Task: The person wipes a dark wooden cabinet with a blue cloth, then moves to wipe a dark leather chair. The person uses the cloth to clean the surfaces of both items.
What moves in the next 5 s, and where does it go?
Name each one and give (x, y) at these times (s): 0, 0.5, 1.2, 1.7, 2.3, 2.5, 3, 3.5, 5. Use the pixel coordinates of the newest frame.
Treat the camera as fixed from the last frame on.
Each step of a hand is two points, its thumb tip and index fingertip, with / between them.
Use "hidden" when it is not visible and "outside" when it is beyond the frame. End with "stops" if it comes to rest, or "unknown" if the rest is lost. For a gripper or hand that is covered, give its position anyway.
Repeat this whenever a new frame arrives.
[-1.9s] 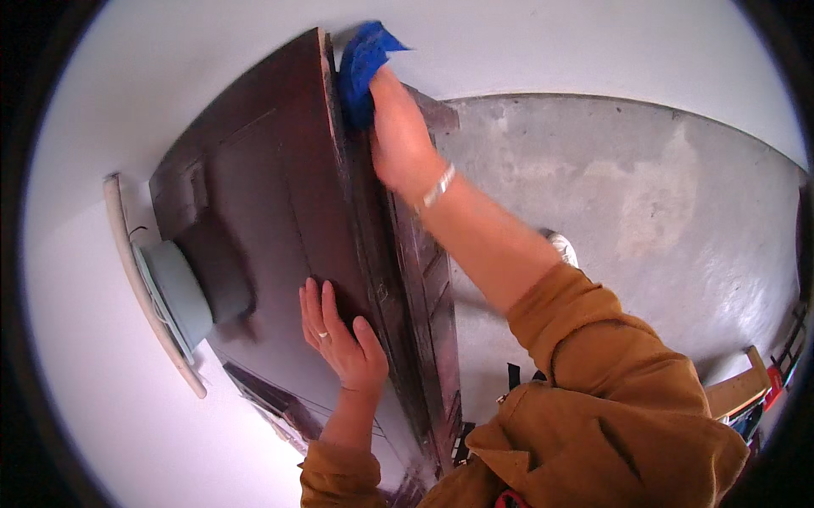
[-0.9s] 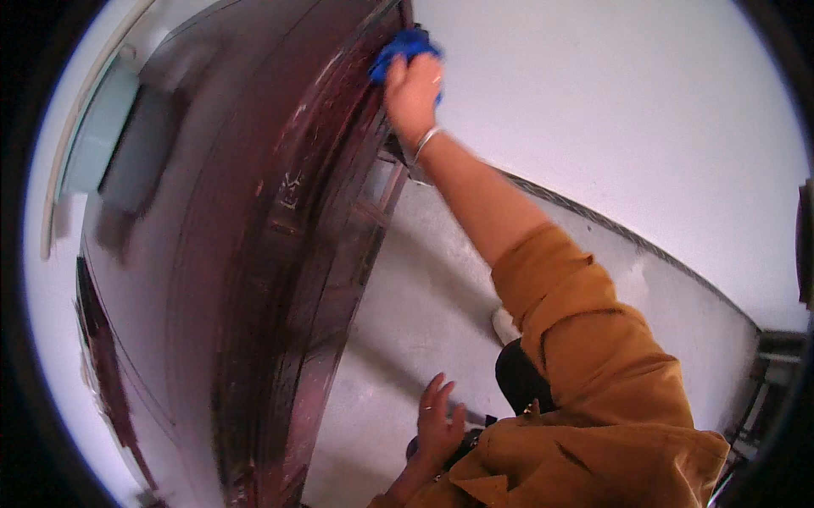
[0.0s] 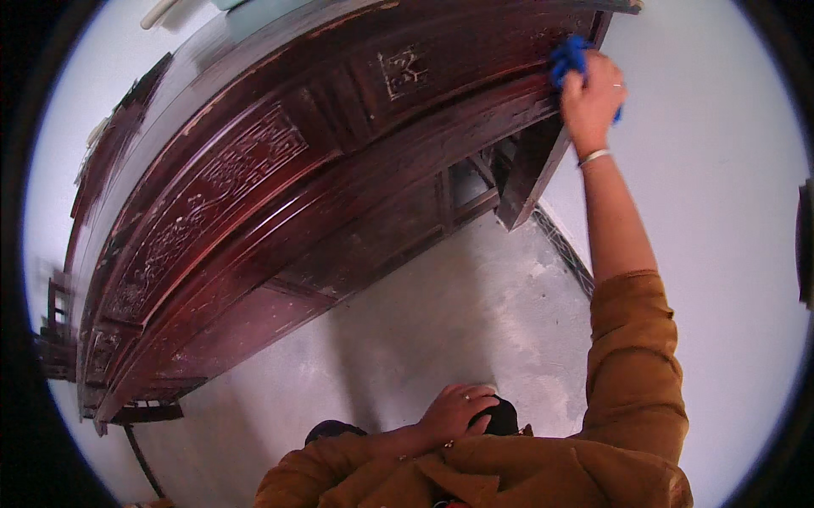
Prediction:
blue cloth: (574, 63) (561, 150) (541, 192) (500, 258) (489, 294) (620, 183) (531, 213) (425, 187) (452, 128)
left hand: (487, 418)/(494, 401) (471, 428)/(483, 410) (458, 422)/(470, 407) (463, 425)/(477, 408) (463, 429)/(476, 410) (464, 426)/(476, 407) (464, 425)/(476, 406) (450, 427)/(462, 407) (473, 405)/(479, 390)
right hand: (568, 73)/(576, 54) (541, 148)/(546, 140) (534, 192)/(542, 188) (518, 238)/(516, 236) (488, 256)/(488, 253) (577, 203)/(579, 197) (560, 212)/(552, 210) (367, 201)/(364, 199) (420, 125)/(433, 97)

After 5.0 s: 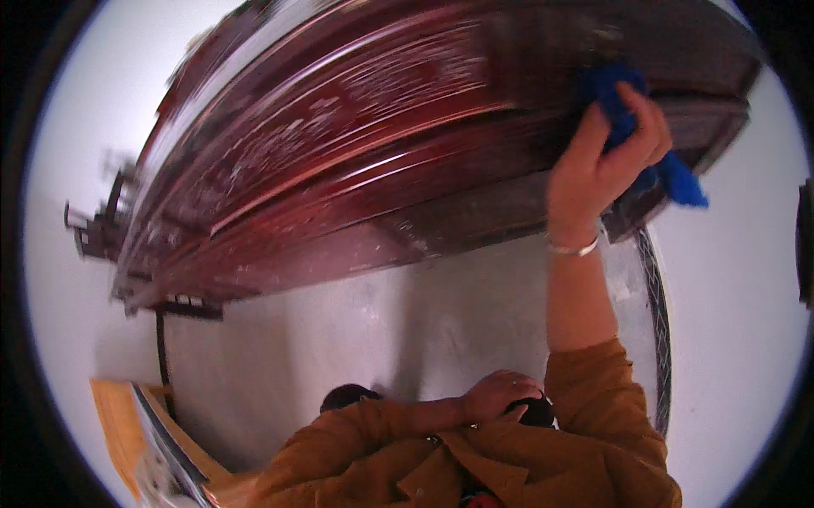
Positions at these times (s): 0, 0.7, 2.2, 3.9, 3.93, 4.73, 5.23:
blue cloth: (628, 121) (687, 154) (307, 206) (580, 153) (580, 173) (536, 165) (504, 161)
left hand: (522, 408)/(534, 396) (506, 423)/(522, 415) (471, 420)/(484, 403) (484, 414)/(499, 403) (485, 414)/(500, 403) (489, 411)/(507, 402) (490, 413)/(507, 403)
right hand: (594, 106)/(618, 81) (666, 145)/(688, 146) (256, 198)/(240, 181) (556, 172)/(576, 161) (551, 188)/(570, 175) (543, 174)/(540, 153) (508, 193)/(507, 174)

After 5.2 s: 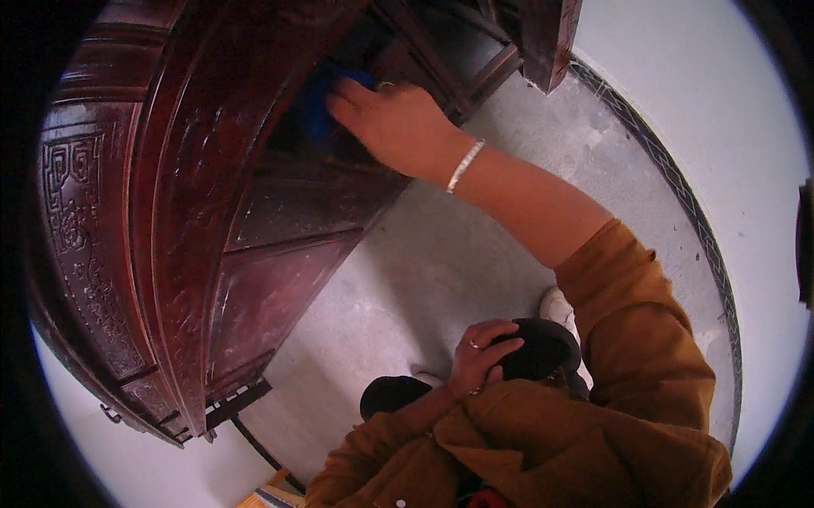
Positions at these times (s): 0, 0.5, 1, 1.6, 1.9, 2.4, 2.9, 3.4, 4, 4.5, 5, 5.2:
blue cloth: (328, 99) (325, 104) (319, 113) (378, 45) (375, 127) (346, 118) (297, 148) (378, 122) (347, 112) (433, 63) (351, 153) (379, 167)
right hand: (360, 125)/(343, 108) (373, 133)/(345, 111) (362, 112)/(346, 99) (396, 74)/(388, 59) (376, 134)/(375, 118) (360, 151)/(361, 144) (327, 157)/(321, 149) (343, 174)/(341, 165) (355, 161)/(346, 154) (392, 86)/(401, 83) (347, 196)/(357, 188) (362, 183)/(367, 183)

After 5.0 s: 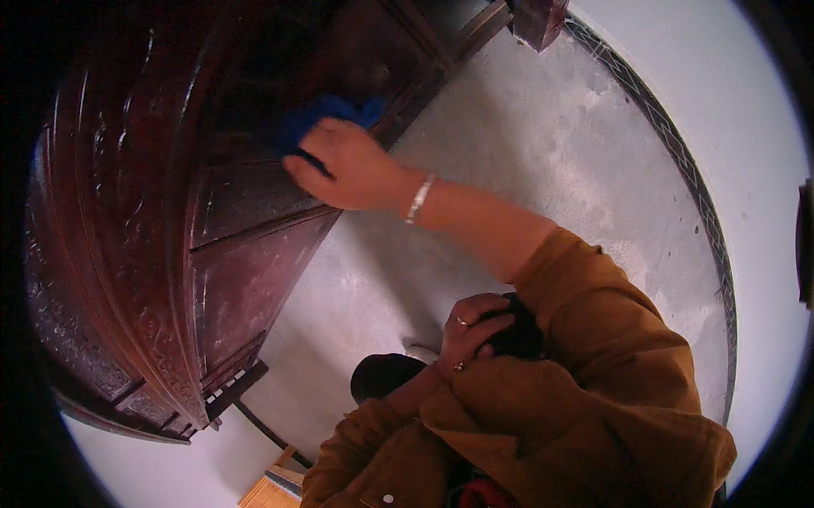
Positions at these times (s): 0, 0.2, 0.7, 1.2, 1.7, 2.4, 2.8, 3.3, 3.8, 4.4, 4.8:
blue cloth: (320, 122) (353, 135) (480, 53) (473, 20) (477, 43) (452, 80) (372, 178) (434, 138) (472, 77) (420, 108) (414, 131)
left hand: (497, 345)/(508, 315) (494, 349)/(506, 317) (492, 351)/(507, 322) (498, 350)/(508, 319) (512, 337)/(520, 310) (493, 344)/(497, 321) (424, 347)/(416, 329) (420, 325)/(419, 310) (506, 360)/(513, 335) (519, 351)/(529, 326) (518, 352)/(527, 329)
right hand: (318, 171)/(329, 160) (336, 154)/(342, 153) (437, 51)/(442, 43) (464, 33)/(470, 18) (463, 65)/(460, 52) (429, 96)/(441, 79) (377, 201)/(374, 189) (425, 133)/(429, 126) (437, 98)/(441, 97) (416, 129)/(410, 121) (418, 147)/(415, 134)

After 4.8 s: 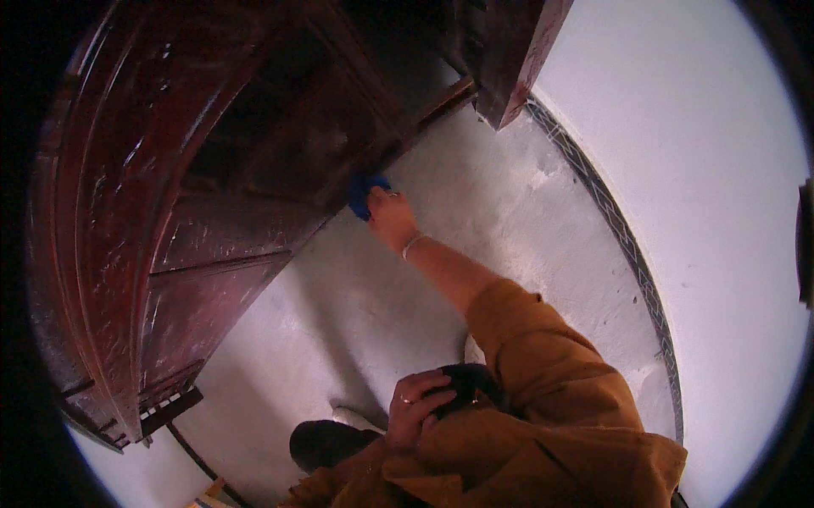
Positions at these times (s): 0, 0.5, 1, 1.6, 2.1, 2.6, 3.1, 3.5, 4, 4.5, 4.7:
blue cloth: (368, 194) (358, 197) (450, 87) (490, 137) (503, 49) (475, 6) (474, 48) (475, 10) (467, 118) (474, 125) (390, 102)
left hand: (441, 411)/(451, 392) (433, 408)/(441, 390) (443, 406)/(455, 388) (462, 403)/(465, 381) (483, 393)/(488, 373) (462, 389)/(470, 368) (448, 397)/(458, 376) (445, 398)/(453, 374) (441, 396)/(448, 371) (439, 420)/(448, 394) (432, 432)/(440, 406)
right hand: (369, 211)/(368, 197) (356, 219)/(355, 213) (444, 128)/(452, 111) (496, 139)/(498, 134) (532, 61)/(528, 43) outside (498, 27)/(485, 15) (505, 16)/outside (477, 123)/(475, 114) (500, 96)/(488, 88) (402, 85)/(412, 59)

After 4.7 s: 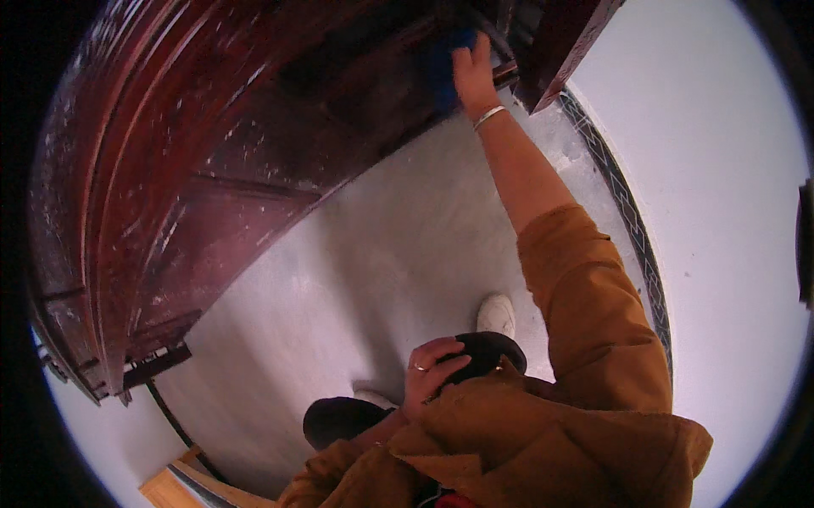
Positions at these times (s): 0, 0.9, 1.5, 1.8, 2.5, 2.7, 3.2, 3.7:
blue cloth: (448, 66) (452, 94) (445, 69) (442, 113) (382, 144) (405, 134) (425, 130) (413, 138)
left hand: (457, 382)/(464, 357) (434, 375)/(440, 353) (435, 375)/(439, 351) (433, 378)/(438, 354) (420, 379)/(431, 354) (417, 380)/(431, 354) (420, 380)/(433, 354) (426, 376)/(437, 355)
right hand: (463, 53)/(473, 34) (449, 98)/(464, 66) (436, 88)/(466, 48) (425, 105)/(451, 100) (383, 131)/(400, 129) (398, 122)/(412, 128) (433, 129)/(441, 115) (418, 119)/(420, 102)

